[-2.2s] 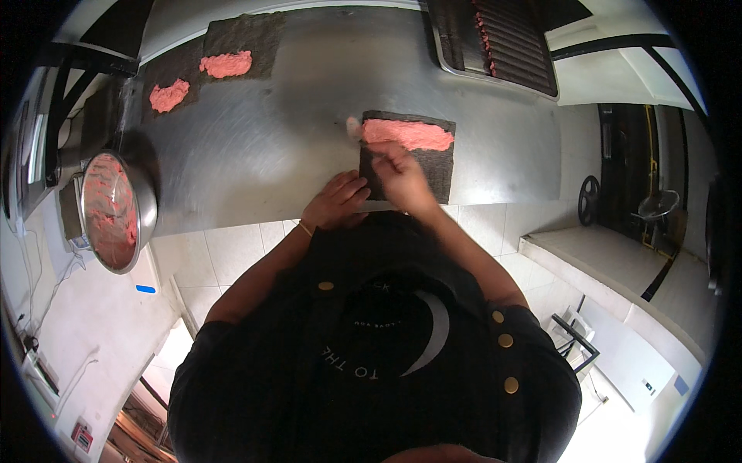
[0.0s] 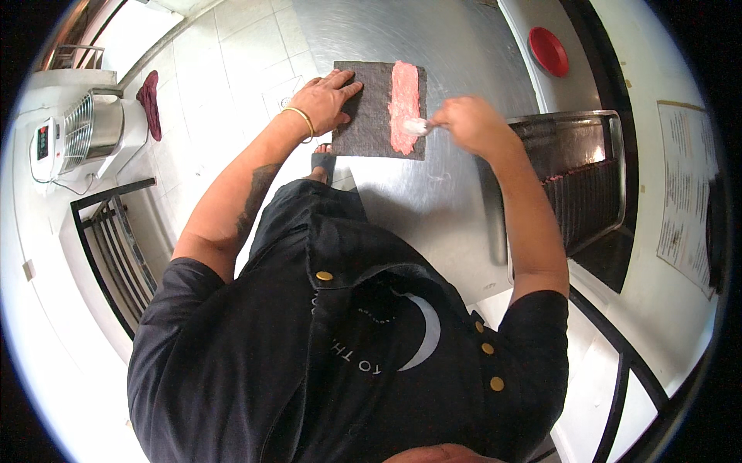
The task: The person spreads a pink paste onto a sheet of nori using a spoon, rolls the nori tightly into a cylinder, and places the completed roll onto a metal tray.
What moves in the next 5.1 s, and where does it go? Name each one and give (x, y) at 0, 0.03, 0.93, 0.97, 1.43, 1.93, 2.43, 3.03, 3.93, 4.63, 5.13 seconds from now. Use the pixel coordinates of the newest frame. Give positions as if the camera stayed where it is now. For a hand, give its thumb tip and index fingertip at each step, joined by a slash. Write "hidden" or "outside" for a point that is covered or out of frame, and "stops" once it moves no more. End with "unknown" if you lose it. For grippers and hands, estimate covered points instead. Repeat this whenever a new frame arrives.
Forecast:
metal spoon: (422, 125) (429, 128) (419, 86) (419, 79) (428, 117) (423, 142) (412, 145) (422, 103) (416, 138) (430, 98) (422, 117)
left hand: (342, 117)/(358, 81) (342, 117)/(359, 81) (342, 116)/(357, 81) (341, 117)/(357, 81) (340, 118)/(357, 83) (339, 118)/(356, 81) (340, 116)/(357, 80) (338, 116)/(356, 80) (340, 116)/(357, 80) (409, 69)/(421, 76) (408, 70)/(420, 80)
right hand: (442, 121)/(432, 119) (446, 122)/(436, 121) (440, 85)/(433, 82) (439, 81)/(431, 77) (449, 112)/(442, 110) (442, 139)/(435, 136) (428, 141)/(420, 140) (443, 105)/(436, 102) (438, 137)/(432, 131) (449, 118)/(441, 104) (440, 138)/(436, 125)

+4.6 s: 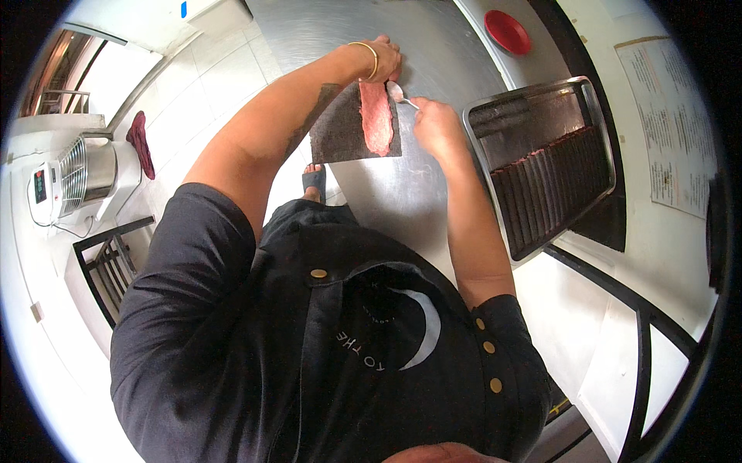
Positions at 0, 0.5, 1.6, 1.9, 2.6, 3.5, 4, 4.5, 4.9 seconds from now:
metal spoon: (401, 97) (396, 117) (400, 123) (397, 149) (398, 141) (417, 163) (399, 148) (388, 157) (380, 157)
left hand: (378, 74)/(392, 79) (377, 75)/(391, 83) (385, 89)/(386, 90) (387, 89)/(387, 88) (382, 88)/(385, 91) (385, 98)/(395, 105) (343, 79)/(356, 72) (238, 199)/(238, 194) (253, 186)/(252, 180)
right hand: (422, 113)/(413, 102) (417, 133)/(411, 122) (432, 141)/(418, 129) (433, 162)/(414, 149) (424, 157)/(411, 144) (442, 183)/(434, 167) (426, 172)/(415, 154) (412, 185)/(404, 166) (400, 184)/(393, 166)

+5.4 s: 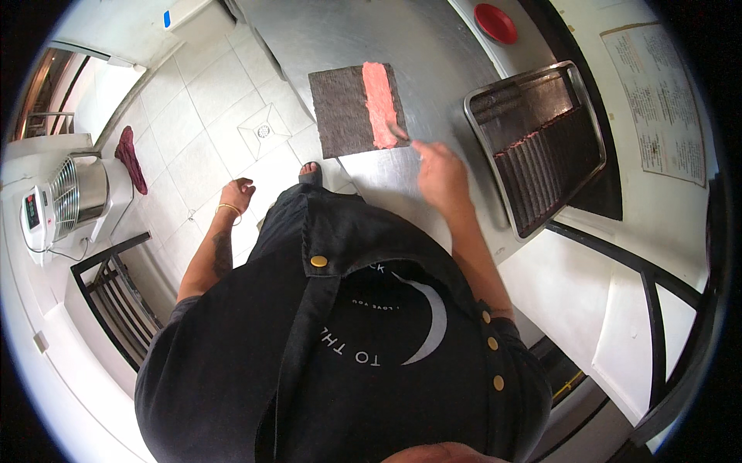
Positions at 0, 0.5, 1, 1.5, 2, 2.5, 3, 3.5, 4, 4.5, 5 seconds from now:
metal spoon: (402, 135) (419, 148) (403, 132) (404, 140) (401, 148) (393, 113) (390, 85) (393, 65) (386, 95) (394, 52) (388, 70)
left hand: (253, 186)/(250, 181) (343, 141)/(347, 125) (340, 145)/(342, 126) (339, 146)/(342, 128) stops
right hand: (427, 160)/(415, 144) (446, 160)/(434, 153) (434, 134)/(422, 133) (435, 130)/(421, 129) (429, 135)/(415, 134) (420, 110)/(407, 108) (417, 86)/(405, 80) (416, 68)/(405, 64) (411, 82)/(401, 82) (414, 57)/(404, 53) (416, 62)/(406, 61)

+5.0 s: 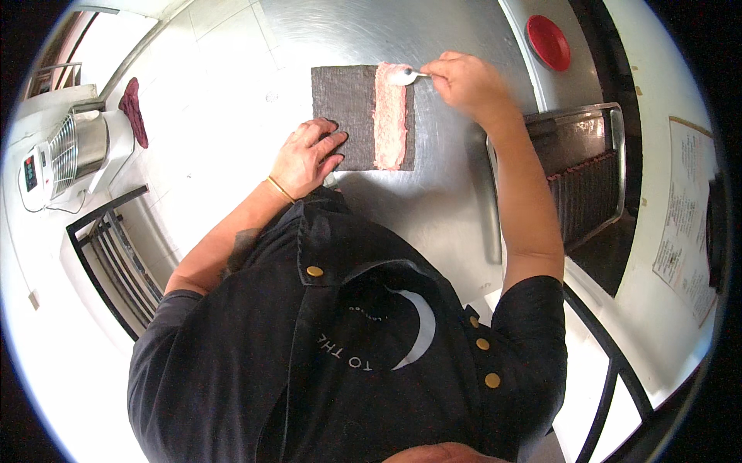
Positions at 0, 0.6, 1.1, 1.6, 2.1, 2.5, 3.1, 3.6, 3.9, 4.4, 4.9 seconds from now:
metal spoon: (409, 74) (411, 162) (419, 85) (413, 144) (440, 175) (392, 177) (387, 157) (415, 140) (406, 156) (412, 171) (398, 132)
left hand: (337, 159)/(344, 136) (336, 157)/(343, 134) (336, 153)/(343, 133) (338, 151)/(345, 130) (336, 147)/(346, 129) (333, 134)/(350, 123) (323, 136)/(346, 130) stops
right hand: (443, 72)/(432, 67) (443, 176)/(431, 163) (434, 109)/(431, 91) (433, 175)/(428, 155) (440, 211)/(444, 194) (389, 215)/(394, 202) (374, 183)/(386, 162) (389, 171)/(410, 151) (380, 183)/(397, 161) (383, 190)/(404, 174) (377, 170)/(396, 151)

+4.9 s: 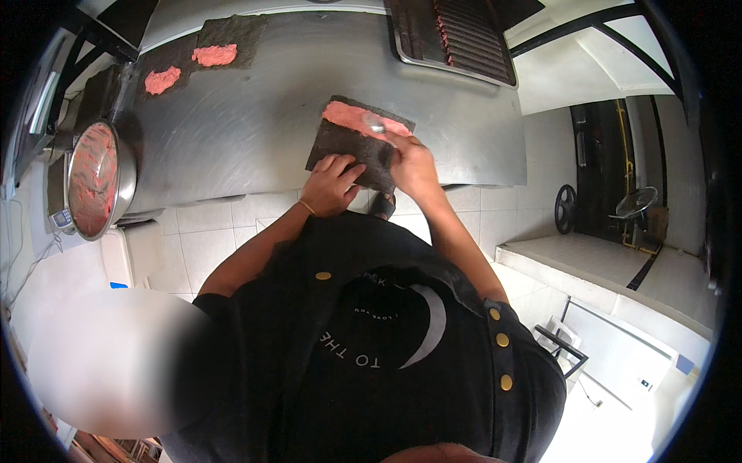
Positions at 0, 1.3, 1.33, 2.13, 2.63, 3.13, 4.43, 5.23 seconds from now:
metal spoon: (379, 126) (390, 113) (385, 112) (399, 128) (395, 129) (397, 124) (420, 117) (378, 119)
left hand: (356, 188)/(363, 167) (379, 311)/(371, 318) (387, 311)/(380, 318) (383, 291)/(374, 296) (382, 291)/(372, 296) (380, 284)/(370, 289) stops
right hand: (404, 152)/(394, 133) (401, 98)/(392, 104) (397, 98)/(388, 103) (406, 111)/(397, 116) (404, 112)/(394, 116) (411, 109)/(403, 113) (442, 104)/(425, 108) (398, 101)/(384, 110)

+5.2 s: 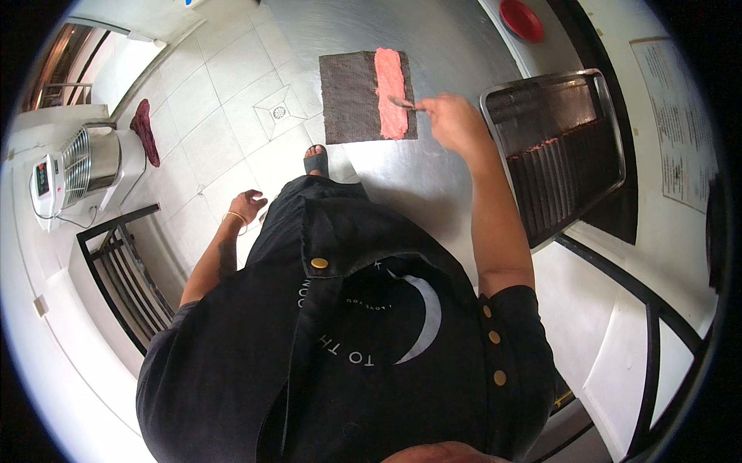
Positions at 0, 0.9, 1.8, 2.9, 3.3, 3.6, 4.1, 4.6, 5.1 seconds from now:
metal spoon: (407, 104) (413, 142) (384, 150) (398, 113) (401, 78) (401, 134) (404, 69) (401, 60) (401, 44)
left hand: (266, 202)/(259, 196) (265, 201)/(258, 197) (267, 194)/(260, 189) (268, 195)/(261, 190) (266, 207)/(259, 204) (265, 201)/(258, 198) (268, 185)/(262, 183) (265, 184)/(259, 181) (266, 179)/(259, 176)
right hand: (436, 115)/(421, 109) (441, 149)/(430, 143) (415, 162)/(405, 150) (429, 123)/(413, 116) (428, 85)/(416, 79) (430, 135)/(417, 130) (429, 77)/(419, 70) (425, 64)/(416, 60) (426, 51)/(419, 46)

